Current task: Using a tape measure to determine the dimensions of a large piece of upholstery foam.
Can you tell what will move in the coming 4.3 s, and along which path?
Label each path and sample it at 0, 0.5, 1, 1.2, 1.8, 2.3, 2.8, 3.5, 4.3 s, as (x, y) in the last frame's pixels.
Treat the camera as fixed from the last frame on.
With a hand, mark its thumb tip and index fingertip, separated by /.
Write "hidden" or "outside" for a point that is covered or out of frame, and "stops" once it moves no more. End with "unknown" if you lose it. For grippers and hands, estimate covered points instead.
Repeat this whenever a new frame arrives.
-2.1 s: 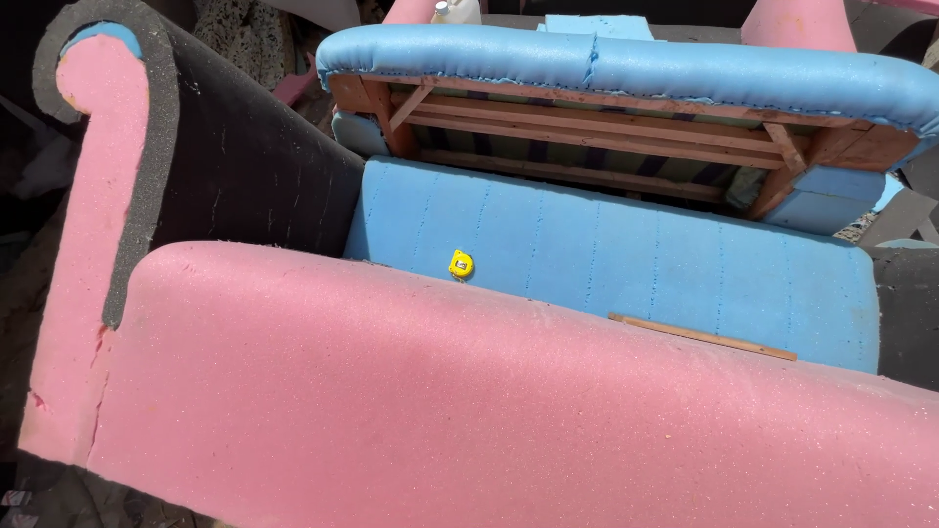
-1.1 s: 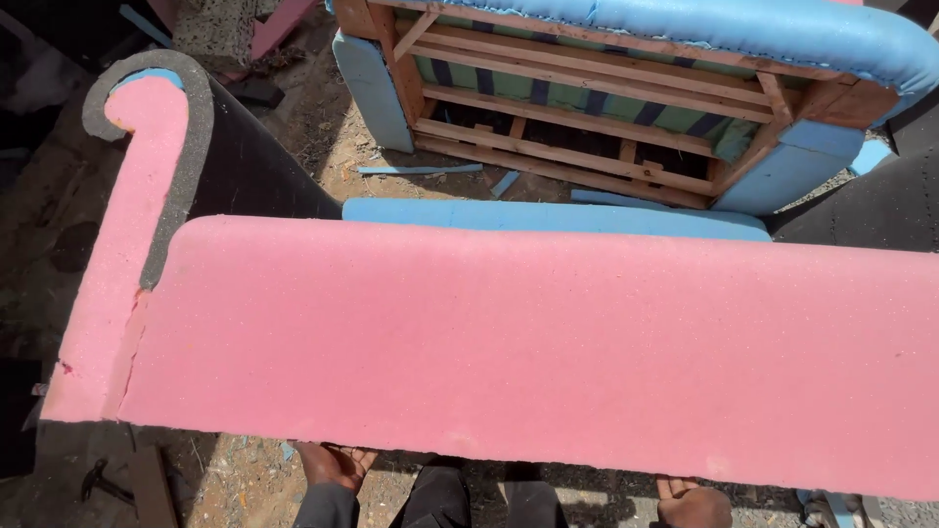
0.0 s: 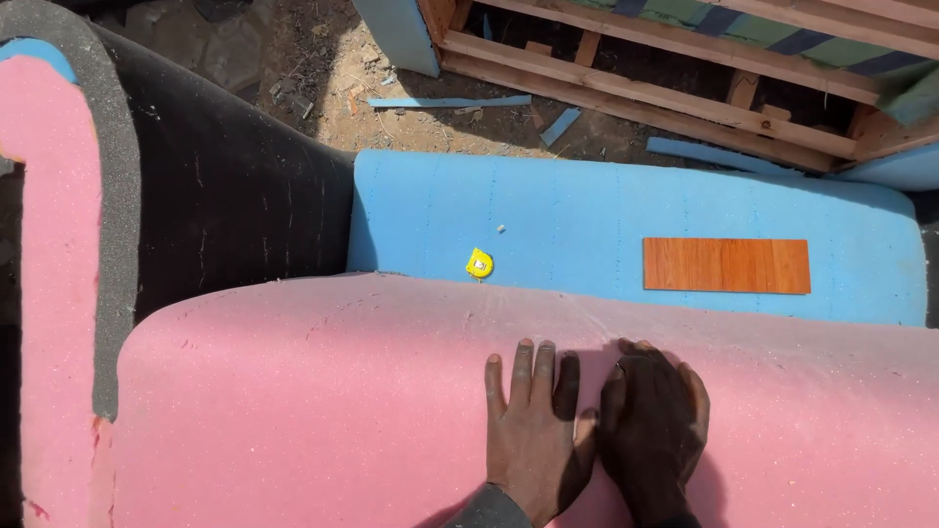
yellow tape measure: (480, 264) (480, 264) (480, 254) (486, 277) (510, 232) outside outside outside outside
left hand: (586, 409)/(568, 356) (511, 309)/(516, 303) (482, 301)/(496, 274) (484, 305)/(495, 277) (517, 253)/(521, 205) outside outside outside outside
right hand: (617, 393)/(616, 374) (562, 335)/(571, 345) (556, 309)/(554, 313) (552, 316)/(549, 322) (549, 274)/(547, 285) outside outside outside outside

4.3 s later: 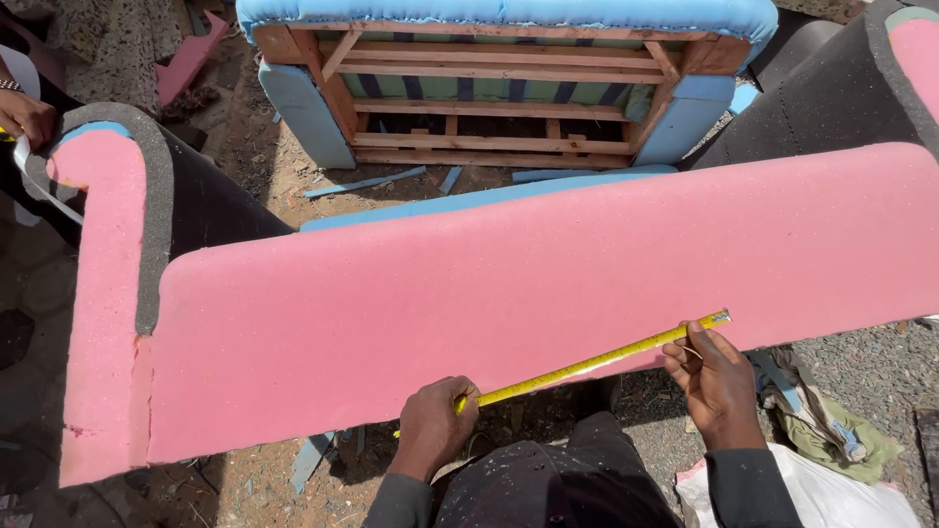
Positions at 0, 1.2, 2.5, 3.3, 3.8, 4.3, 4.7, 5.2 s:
yellow tape measure: (461, 403) (560, 208) (543, 198) (527, 190) (512, 204) (522, 194) (528, 186) (531, 175)
left hand: (474, 401)/(472, 409) (563, 199)/(566, 207) (548, 189)/(544, 202) (528, 203)/(533, 209) (520, 208)/(522, 214) (521, 207)/(528, 213) (524, 203)/(532, 208) (528, 194)/(532, 200)
right hand: (691, 329)/(686, 328) (803, 182)/(811, 183) (710, 179)/(699, 186) (763, 172)/(755, 175) (783, 177)/(777, 182) (690, 159)/(682, 159) (622, 177)/(613, 179) (600, 193)/(594, 195)

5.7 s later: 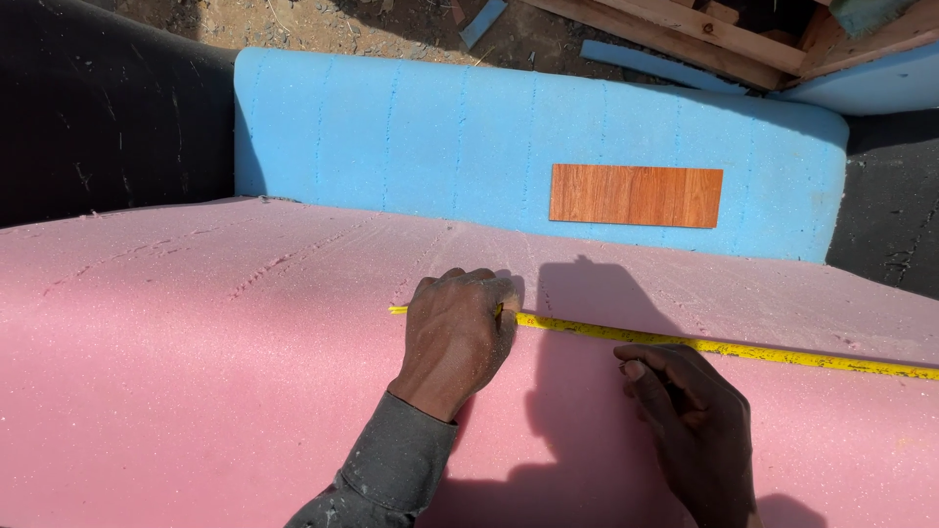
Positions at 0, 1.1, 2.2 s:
right hand: (634, 369)/(619, 354) (624, 360)/(618, 346) (631, 340)/(623, 327)

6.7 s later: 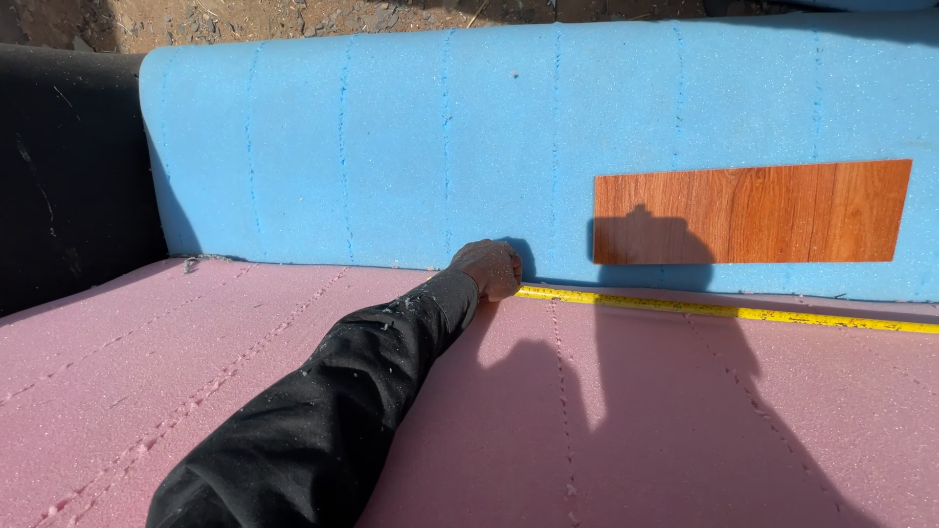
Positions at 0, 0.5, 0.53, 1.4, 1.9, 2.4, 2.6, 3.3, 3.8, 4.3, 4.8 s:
yellow tape measure: (514, 289) (512, 293) (513, 293) outside outside outside outside outside outside outside outside
left hand: (506, 283)/(514, 289) (507, 288)/(511, 295) (507, 289)/(511, 295) outside outside outside outside outside outside outside outside

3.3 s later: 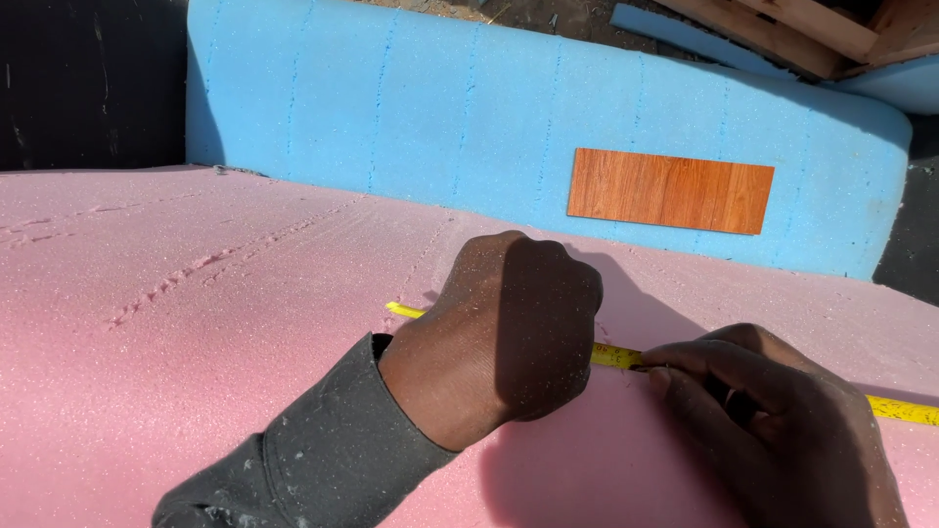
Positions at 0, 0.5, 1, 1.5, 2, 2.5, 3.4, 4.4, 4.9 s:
yellow tape measure: (591, 353) (596, 366) (535, 350) (557, 354) (582, 358) (588, 357) (552, 341) outside outside
small metal nail: (646, 368) (662, 394) (650, 420) (653, 408) (633, 385) (646, 434) outside hidden hidden
left hand: (535, 333)/(549, 342) (550, 350)/(559, 359) (512, 336)/(499, 355) (522, 341)/(518, 358) (518, 339)/(534, 356) (538, 329)/(536, 317) (496, 317)/(508, 334) outside outside
right hand: (632, 329)/(611, 319) (669, 392)/(646, 380) (669, 425)/(653, 416) (679, 424)/(659, 403) (661, 409)/(637, 386) (670, 452)/(634, 456) outside outside outside

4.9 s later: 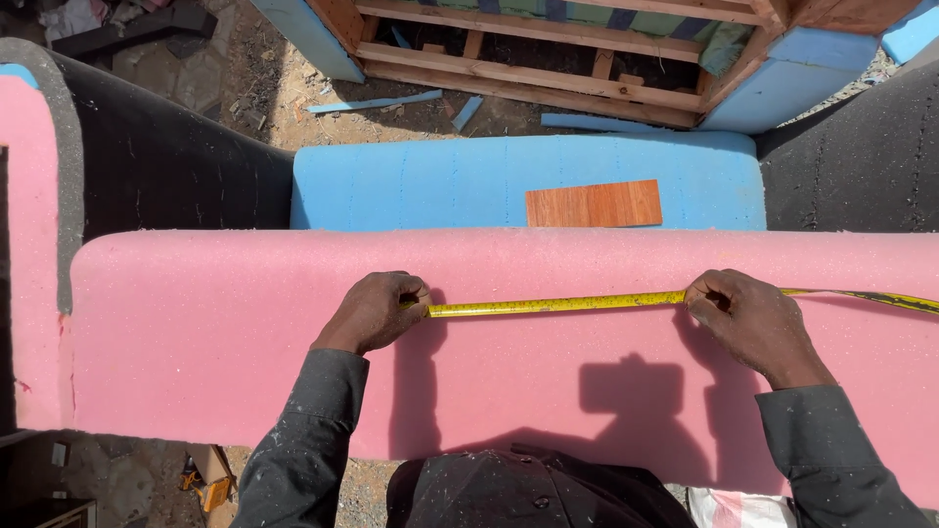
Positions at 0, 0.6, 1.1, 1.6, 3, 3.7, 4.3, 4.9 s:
yellow tape measure: (415, 308) (410, 378) (466, 327) (497, 311) (431, 265) (429, 264) (432, 261) (441, 259)
left hand: (422, 304)/(410, 315) (416, 370)/(423, 378) (465, 331)/(469, 332) (489, 309)/(494, 316) (443, 265)/(442, 265) (443, 263)/(441, 265) (442, 261)/(442, 264) (451, 260)/(449, 266)
right hand: (699, 302)/(693, 312) (829, 339)/(824, 338) (756, 373)/(745, 372) (749, 364)/(737, 365) (752, 354)/(738, 354) stops

